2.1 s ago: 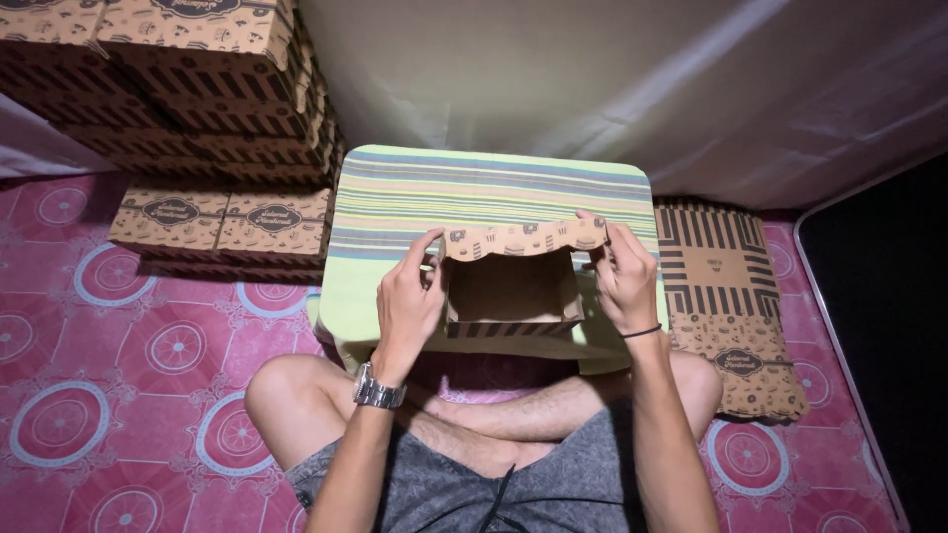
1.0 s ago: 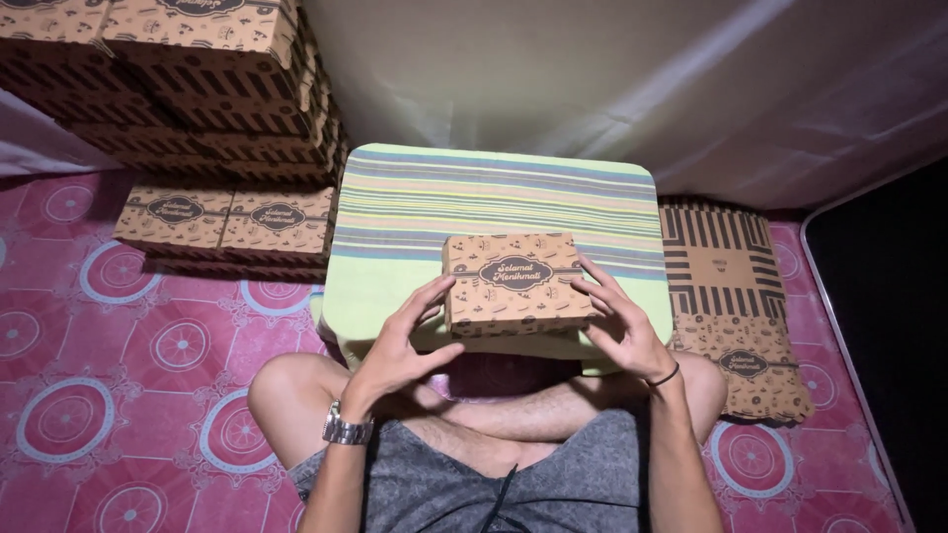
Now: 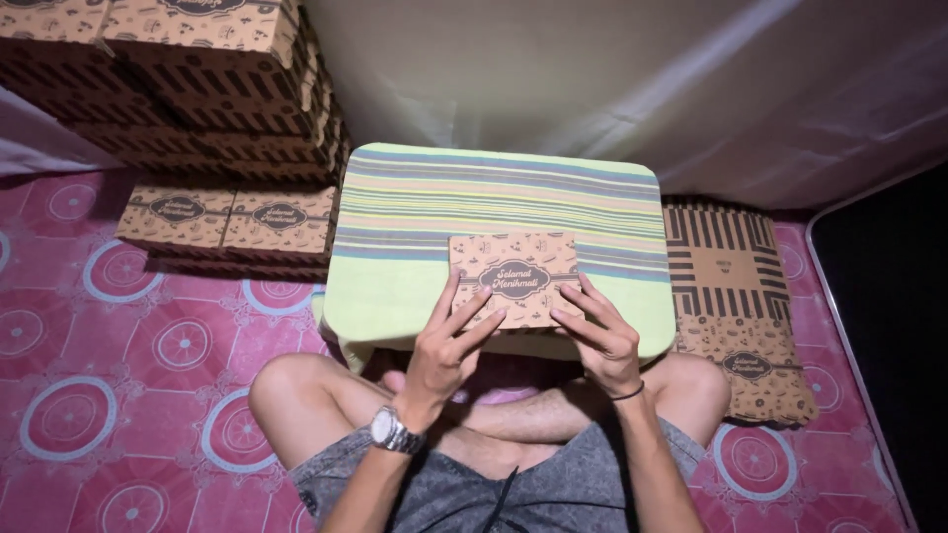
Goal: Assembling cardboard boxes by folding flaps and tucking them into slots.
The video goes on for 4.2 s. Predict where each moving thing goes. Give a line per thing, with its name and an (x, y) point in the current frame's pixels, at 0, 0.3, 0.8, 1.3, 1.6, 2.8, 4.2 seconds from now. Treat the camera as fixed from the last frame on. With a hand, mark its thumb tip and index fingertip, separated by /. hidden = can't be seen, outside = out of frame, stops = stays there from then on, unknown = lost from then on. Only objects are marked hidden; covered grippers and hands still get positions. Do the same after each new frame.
left hand: (496, 329)/(503, 313) (516, 332)/(518, 319) (456, 283)/(445, 269) (455, 268)/(440, 251) (451, 236)/(455, 248) (447, 238)/(459, 251) (448, 256)/(441, 247)
right hand: (554, 327)/(551, 313) (523, 329)/(516, 321) (588, 288)/(590, 267) (571, 280)/(577, 268) (573, 237)/(572, 235) (569, 228)/(571, 226) (576, 274)/(591, 239)

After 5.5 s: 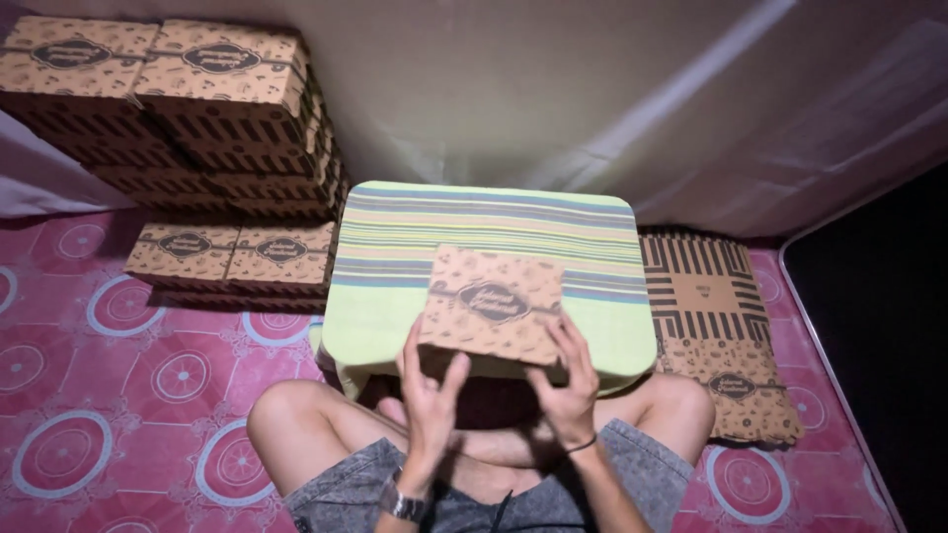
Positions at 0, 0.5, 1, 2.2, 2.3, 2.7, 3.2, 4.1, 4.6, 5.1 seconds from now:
brown printed cardboard box: (492, 308) (327, 316) (164, 255) (162, 235) stops
flat cardboard box blank: (711, 326) (711, 326) (711, 326) (711, 326) (711, 326) (711, 326) (711, 326) (711, 326) (719, 310) (728, 295)
left hand: (467, 362)/(419, 319) (318, 365)/(261, 385) (141, 271)/(133, 298) (186, 268)/(157, 271) (187, 265)/(165, 268) (220, 268)/(194, 258) (517, 317)/(506, 272) (525, 325)/(516, 283) stops
right hand: (528, 368)/(550, 325) (547, 337)/(556, 302) (556, 323)/(566, 294) (558, 325)/(559, 299) (557, 325)/(559, 299) (559, 323)/(561, 298) (555, 318)/(555, 297) (653, 329)/(692, 304) (670, 329)/(684, 323) (728, 312)/(741, 326)

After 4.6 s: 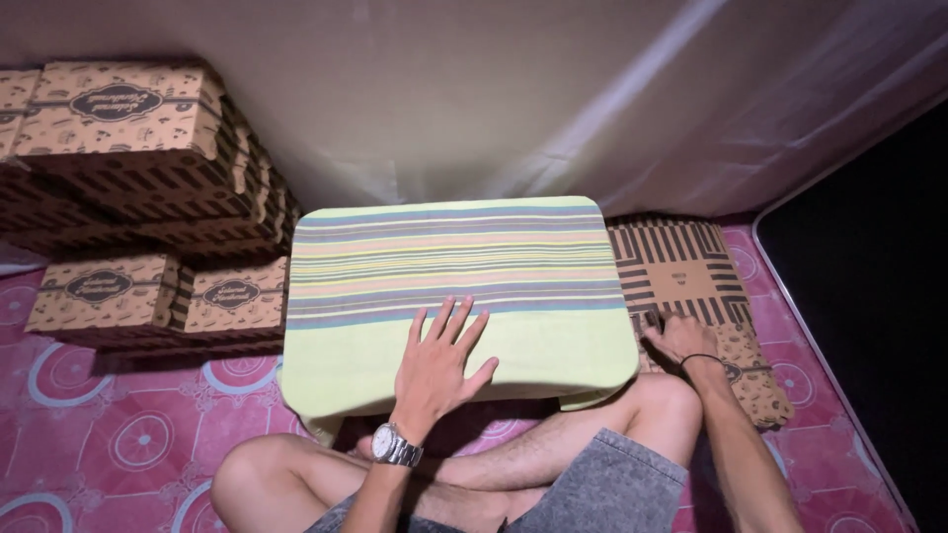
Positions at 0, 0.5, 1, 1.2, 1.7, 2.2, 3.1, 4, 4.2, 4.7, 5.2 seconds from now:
flat cardboard box blank: (693, 312) (699, 299) (719, 270) (603, 277) (438, 304) (369, 329) (435, 301) (424, 303) stops
left hand: (497, 360)/(485, 314) (494, 359)/(483, 316) (490, 354)/(450, 287) (448, 344)/(369, 263) (353, 317)/(344, 315) (363, 413)/(334, 400) (522, 413)/(528, 436) (420, 365)/(423, 344) (421, 353)/(422, 333) (464, 384)/(457, 347) (451, 366)/(456, 352)
right hand: (648, 331)/(662, 321) (703, 310)/(717, 322) (837, 277)/(825, 255) (738, 303)/(714, 251) (526, 282)/(520, 253) (507, 369)/(488, 336) (549, 426)/(522, 400) (512, 341)/(509, 329) (485, 362)/(469, 348) (465, 383)/(457, 344) (468, 385)/(457, 357)

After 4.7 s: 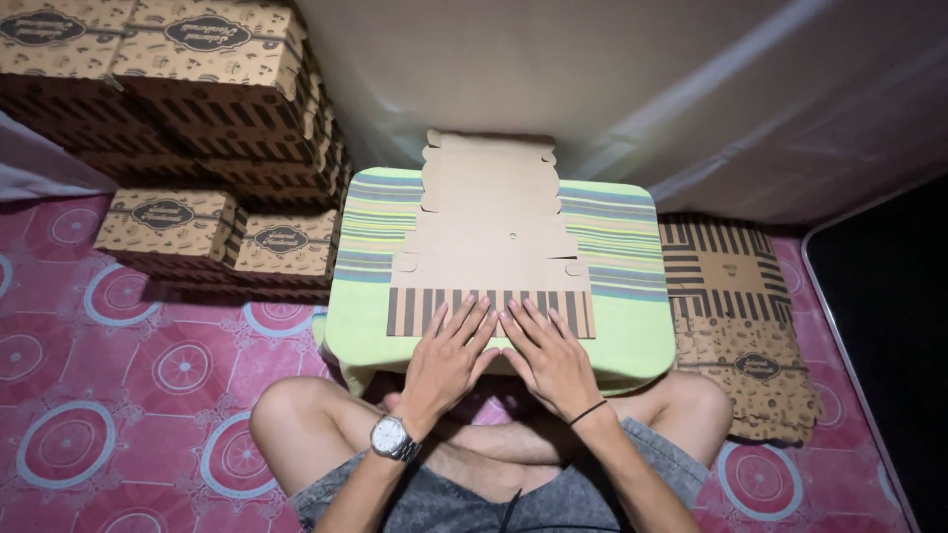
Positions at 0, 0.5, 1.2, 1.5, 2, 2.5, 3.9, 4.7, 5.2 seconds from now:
flat cardboard box blank: (490, 255) (489, 253) (488, 258) (487, 255) (488, 259) (490, 252) (487, 261) (509, 266) (511, 262)
left hand: (501, 350)/(498, 314) (490, 331)/(496, 319) (459, 357)/(457, 336) (483, 350)/(460, 334) (489, 349)/(481, 331) (485, 324)/(479, 311) (522, 315)/(527, 324) (476, 310)/(477, 313) (467, 314)/(474, 315)
right hand: (501, 349)/(499, 311) (504, 352)/(497, 323) (532, 351)/(524, 330) (517, 346)/(518, 328) (512, 352)/(509, 341) (529, 330)/(521, 314) (556, 320)/(547, 319) (567, 316)/(559, 316) (543, 310)/(530, 315)

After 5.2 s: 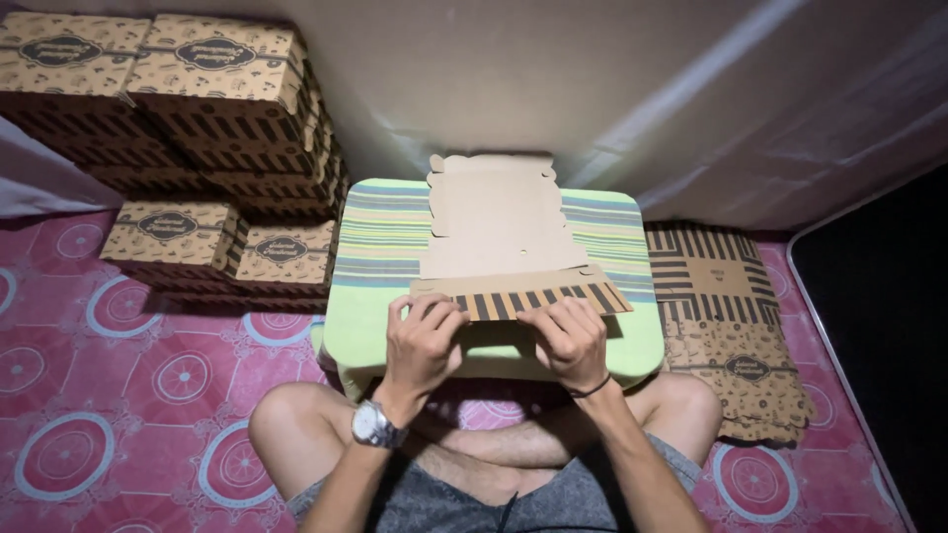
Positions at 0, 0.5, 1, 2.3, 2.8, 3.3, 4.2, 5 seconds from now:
flat cardboard box blank: (502, 265) (496, 266) (502, 285) (491, 271) (488, 269) stops
left hand: (461, 317)/(467, 317) (485, 313)/(489, 320) (444, 333)/(450, 336) (509, 292)/(495, 235) (505, 287)/(490, 234) (505, 283)/(492, 243) (511, 317)/(497, 253) (499, 301)/(505, 299)
right hand: (534, 311)/(521, 316) (556, 315)/(543, 317) (571, 338)/(564, 341) (567, 299)/(580, 242) (566, 293)/(575, 271) (524, 301)/(518, 263) (511, 322)/(508, 272) (539, 298)/(524, 295)

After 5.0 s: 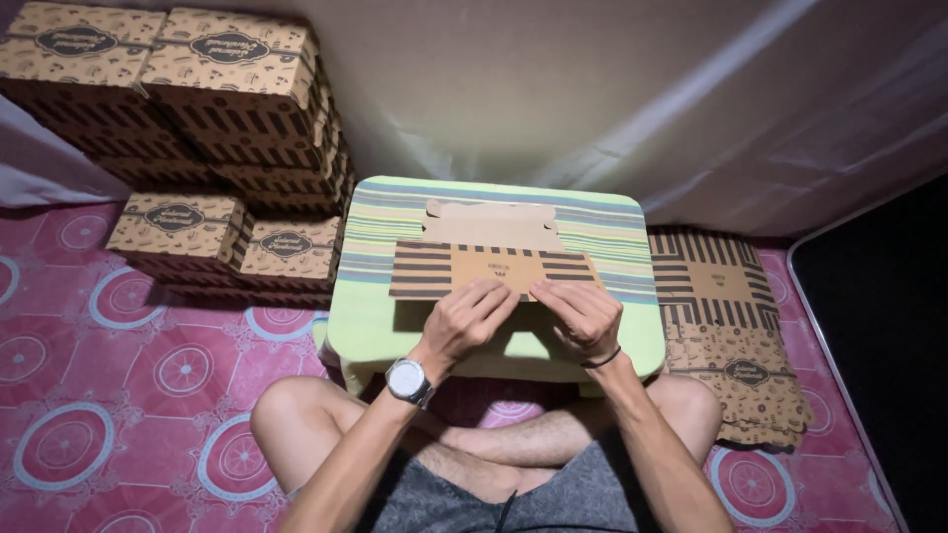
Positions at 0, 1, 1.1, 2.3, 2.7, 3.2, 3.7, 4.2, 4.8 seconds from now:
flat cardboard box blank: (493, 262) (496, 271) (493, 269) (526, 265) (516, 264) (509, 270) (509, 276) (512, 276) (498, 283)
left hand: (506, 298)/(512, 296) (476, 302)/(483, 300) (471, 299)/(478, 298) (428, 285)/(429, 290) (478, 288)/(477, 296) (500, 289)/(489, 306) (517, 302)/(507, 317) (466, 293)/(471, 305) (490, 304)/(488, 307)
right hand: (547, 296)/(532, 292) (535, 306)/(525, 305) (546, 305)/(534, 307) (596, 297)/(572, 297) (583, 299)/(561, 300) (573, 311)/(554, 304) (544, 312)/(523, 311) (570, 313)/(555, 314) (546, 318)/(535, 309)

